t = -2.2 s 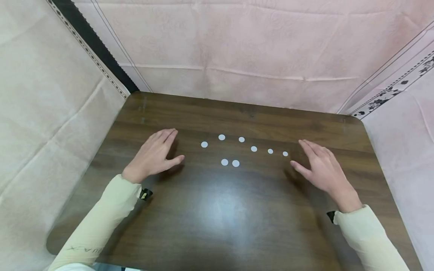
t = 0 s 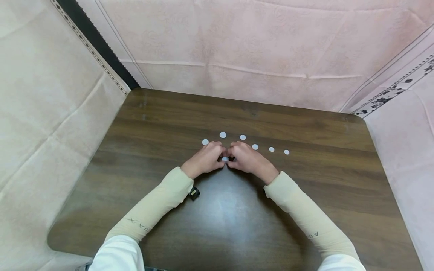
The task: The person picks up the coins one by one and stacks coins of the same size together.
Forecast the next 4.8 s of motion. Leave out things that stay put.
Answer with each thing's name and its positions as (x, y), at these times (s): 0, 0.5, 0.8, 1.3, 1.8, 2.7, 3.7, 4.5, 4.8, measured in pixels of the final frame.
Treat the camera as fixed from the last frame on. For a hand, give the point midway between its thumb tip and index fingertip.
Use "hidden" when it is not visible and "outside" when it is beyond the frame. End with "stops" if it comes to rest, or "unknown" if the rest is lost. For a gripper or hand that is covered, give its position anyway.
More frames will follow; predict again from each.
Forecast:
large silver coin: (225, 160) (224, 163) (223, 168) stops
large silver coin: hidden hidden hidden (238, 163) (238, 163) (238, 163) (230, 166) (226, 167) (225, 168)
left hand: (222, 161) (220, 166) (220, 170) stops
right hand: (226, 162) (225, 167) (225, 170) (232, 165) (235, 164) (238, 165) (229, 167) (224, 170) (223, 170)

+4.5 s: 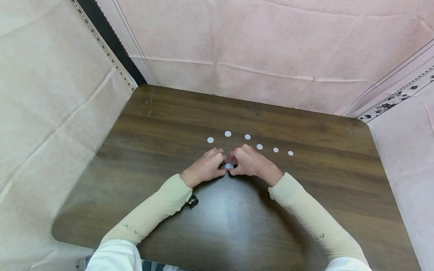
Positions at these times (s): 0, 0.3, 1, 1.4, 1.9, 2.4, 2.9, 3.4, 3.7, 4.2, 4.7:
medium silver coin: (210, 140) (210, 140) (210, 140) (210, 140) (210, 140) (210, 140) (210, 140) (211, 140) (211, 140) (211, 146) (210, 156)
left hand: (224, 169) (224, 169) (224, 168) (223, 168) (224, 168) (220, 163) (208, 144) (210, 140) (209, 142) (207, 148) (207, 159)

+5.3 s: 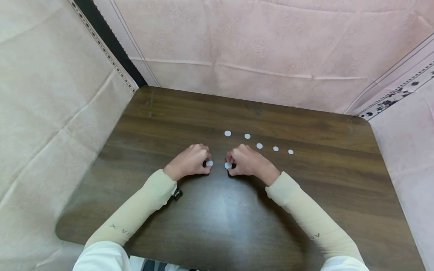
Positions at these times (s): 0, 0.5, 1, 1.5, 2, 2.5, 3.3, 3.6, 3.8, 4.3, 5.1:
medium silver coin: (228, 133) (228, 133) (228, 133) (228, 133) (227, 133) (227, 133) (228, 133) (228, 136) (228, 138) (228, 145) (220, 158)
right hand: (228, 167) (228, 167) (228, 167) (231, 145) (228, 135) (226, 135) (227, 134) (228, 136) (228, 139) (227, 146) (220, 159)

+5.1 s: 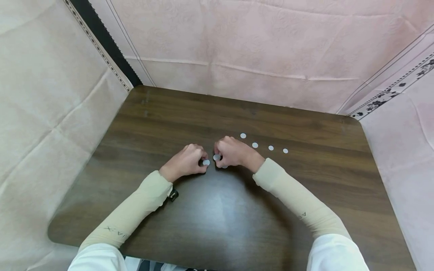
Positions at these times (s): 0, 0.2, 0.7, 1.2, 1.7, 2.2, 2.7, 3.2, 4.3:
medium silver coin: (217, 157) (214, 160) (209, 162) stops
right hand: (216, 158) (213, 161) (210, 164) (208, 165) (207, 165) (207, 164) (206, 163) (206, 164) (229, 144)

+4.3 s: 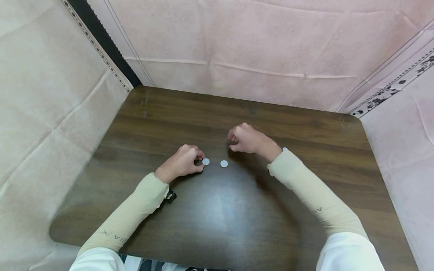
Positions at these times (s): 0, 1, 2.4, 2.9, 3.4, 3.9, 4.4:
small silver coin: hidden (242, 135) (242, 136) (243, 144) (243, 155) (243, 164) (243, 164)
left hand: (202, 163) (202, 163) (202, 164) (201, 163) (202, 164) (202, 164) (211, 157)
right hand: (228, 143) (241, 137) (242, 138) (244, 146) (245, 156) (244, 164) (243, 165)

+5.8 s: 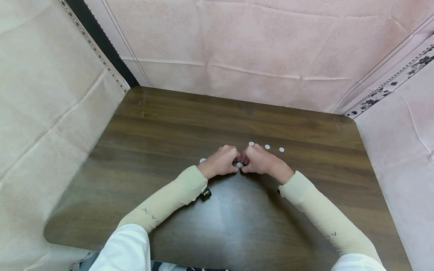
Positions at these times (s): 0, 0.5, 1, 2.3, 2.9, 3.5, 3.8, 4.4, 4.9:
small silver coin: (252, 144) (252, 144) (252, 144) (251, 144) (251, 145) (254, 148) (253, 151) (250, 158) (244, 163)
right hand: (241, 166) (242, 165) (256, 150) (253, 147) (254, 147) (257, 149) (256, 152) (253, 159) (248, 166)

